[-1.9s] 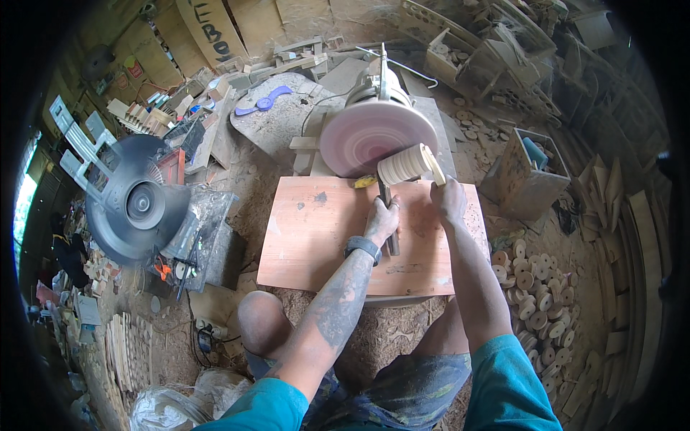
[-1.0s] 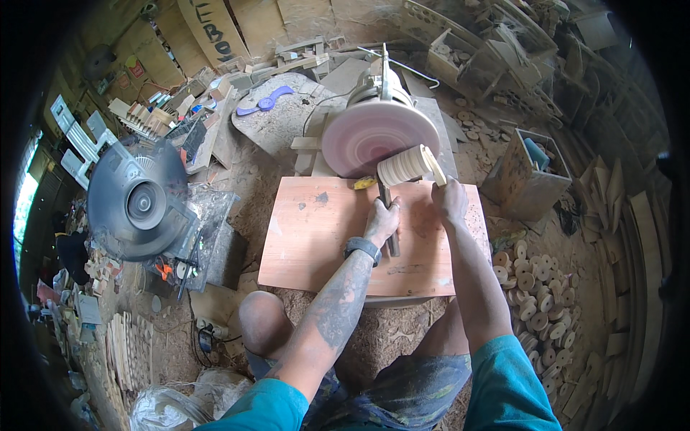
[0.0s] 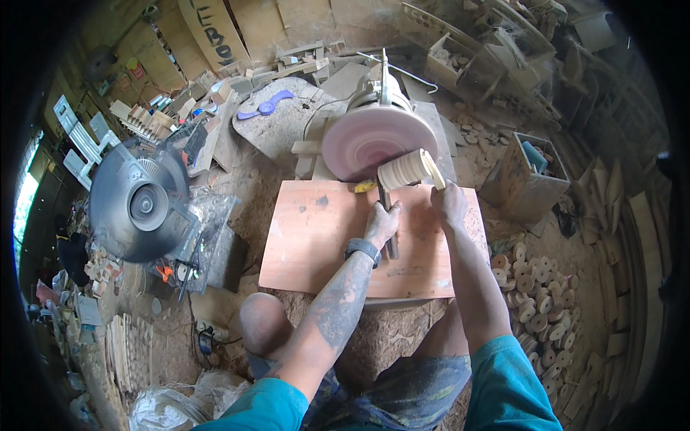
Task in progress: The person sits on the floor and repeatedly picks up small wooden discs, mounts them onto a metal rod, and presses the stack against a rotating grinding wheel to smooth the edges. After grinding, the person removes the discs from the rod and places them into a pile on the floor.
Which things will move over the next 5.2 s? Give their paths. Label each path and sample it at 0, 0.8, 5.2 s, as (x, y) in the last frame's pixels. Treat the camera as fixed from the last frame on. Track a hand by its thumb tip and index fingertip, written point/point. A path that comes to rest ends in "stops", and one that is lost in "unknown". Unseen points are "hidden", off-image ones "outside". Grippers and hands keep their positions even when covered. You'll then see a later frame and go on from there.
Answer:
yellow-handled screwdriver: (364, 187) (223, 259) (357, 309)
dark flat bar: (387, 220) (263, 291) (371, 355)
pale wooden stick: (437, 177) (361, 264) (382, 333)
long stack of wooden discs: (403, 170) (307, 242) hidden
left hand: (401, 202)/(391, 213) (284, 304)/(274, 302) (375, 337)/(379, 332)
right hand: (435, 188)/(441, 189) (335, 280)/(349, 295) unknown

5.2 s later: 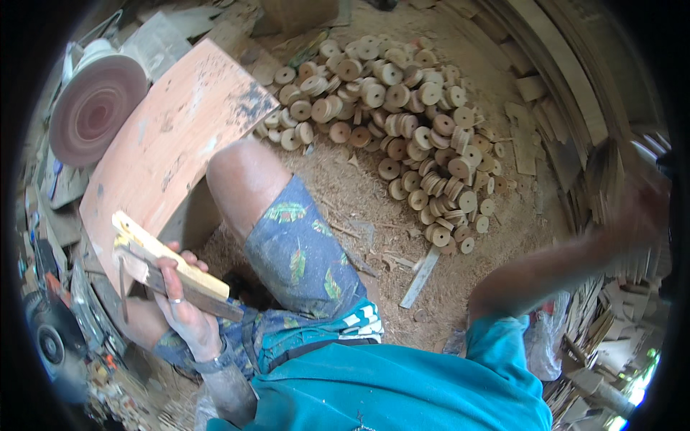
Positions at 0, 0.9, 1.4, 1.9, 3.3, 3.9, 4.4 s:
yellow-handled screwdriver: (122, 264) (138, 255) (137, 279) (132, 283) (144, 270) (143, 294) (118, 276)
dark flat bar: (181, 286) (191, 288) (188, 300) (183, 302) (175, 290) (189, 312) (179, 323)
pale wooden stick: (170, 256) (184, 262) (179, 275) (173, 278) (156, 278) (164, 292) (172, 306)
short stack of wooden discs: hidden hidden (472, 138) (453, 131) (236, 246) (171, 249) (122, 281)
left hand: (162, 268)/(170, 257) (175, 271)/(181, 259) (170, 283)/(175, 269) (165, 286)/(170, 271) (189, 289)/(182, 288) (182, 295)/(178, 287) (154, 296)/(159, 289)
right hand: (606, 124)/(608, 112) (474, 140)/(482, 148) (465, 139)/(478, 139) (445, 136)/(459, 120) (248, 284)/(227, 219) (149, 291)/(168, 201) (310, 199)/(323, 194)

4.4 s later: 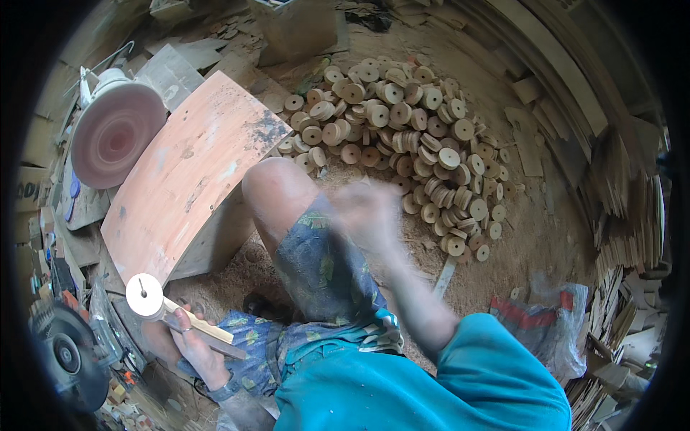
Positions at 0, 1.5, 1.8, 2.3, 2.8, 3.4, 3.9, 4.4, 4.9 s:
yellow-handled screwdriver: (142, 291) (171, 297) (157, 315) (138, 324) (170, 297) (139, 281) (144, 275) (131, 198) (139, 170)
dark flat bar: (203, 337) (214, 339) (214, 336) (169, 332) (218, 319) (190, 297) (189, 284) (171, 207) (171, 171)
pale wooden stick: (196, 321) (214, 327) (222, 334) (152, 332) (163, 286) (197, 203) (194, 217) (177, 131) (180, 97)
short stack of wooden discs: (146, 296) (167, 300) (171, 292) (159, 298) (182, 275) (146, 252) (149, 245) (139, 170) (149, 139)
short stack of wooden discs: hidden (424, 142) (241, 122) (178, 270) (200, 250) (156, 217) (163, 212) (150, 140) (157, 114)
left hand: (178, 311)/(183, 305) (192, 314)/(193, 306) (194, 311)/(199, 308) (173, 329)/(162, 333) (201, 299)/(206, 293) (167, 269)/(179, 267) (176, 262)/(183, 263) (157, 183)/(165, 189) (159, 149)/(165, 158)
right hand: (327, 214)/(339, 208) (417, 141)/(435, 137) (241, 140)/(259, 107) (201, 285)/(170, 271) (107, 290)/(69, 228) (205, 221)/(199, 215) (196, 227)/(198, 222) (182, 147)/(191, 145) (185, 110)/(188, 105)

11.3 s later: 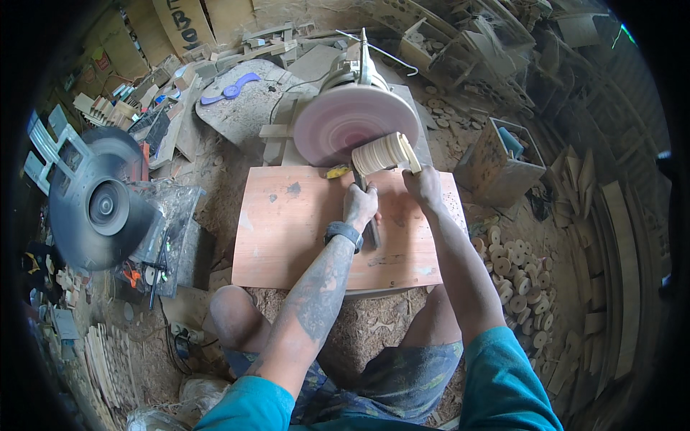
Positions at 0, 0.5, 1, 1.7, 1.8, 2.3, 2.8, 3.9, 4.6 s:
yellow-handled screwdriver: (339, 171) (337, 169) (336, 169) (334, 170) (335, 169) (335, 169) (337, 169) (330, 167) (325, 185)
dark flat bar: (365, 206) (364, 204) (362, 205) (361, 205) (362, 205) (362, 206) (365, 205) (354, 204) (350, 232)
pale wooden stick: (412, 158) (413, 157) (410, 157) (408, 157) (410, 158) (411, 158) (414, 158) (412, 165) (419, 178)
short stack of wooden discs: (365, 158) (366, 156) (364, 156) (362, 157) (363, 157) (363, 158) (367, 157) (363, 157) (347, 172)
short stack of wooden discs: (390, 150) (391, 148) (389, 148) (386, 148) (388, 149) (388, 149) (393, 149) (391, 152) (372, 158)
left hand: (374, 181)/(368, 193) (372, 179)/(367, 188) (371, 178)/(364, 185) (371, 180)/(362, 183) (370, 180)/(363, 185) (371, 179)/(364, 183) (372, 180)/(365, 184) (367, 189)/(356, 184) (359, 205)/(353, 208)
right hand: (408, 172)/(411, 173) (408, 169)/(411, 170) (405, 169)/(409, 171) (405, 170)/(408, 173) (406, 171)/(409, 175) (406, 171)/(411, 175) (409, 172)/(414, 174) (400, 183)/(407, 194) (411, 184)/(408, 181)

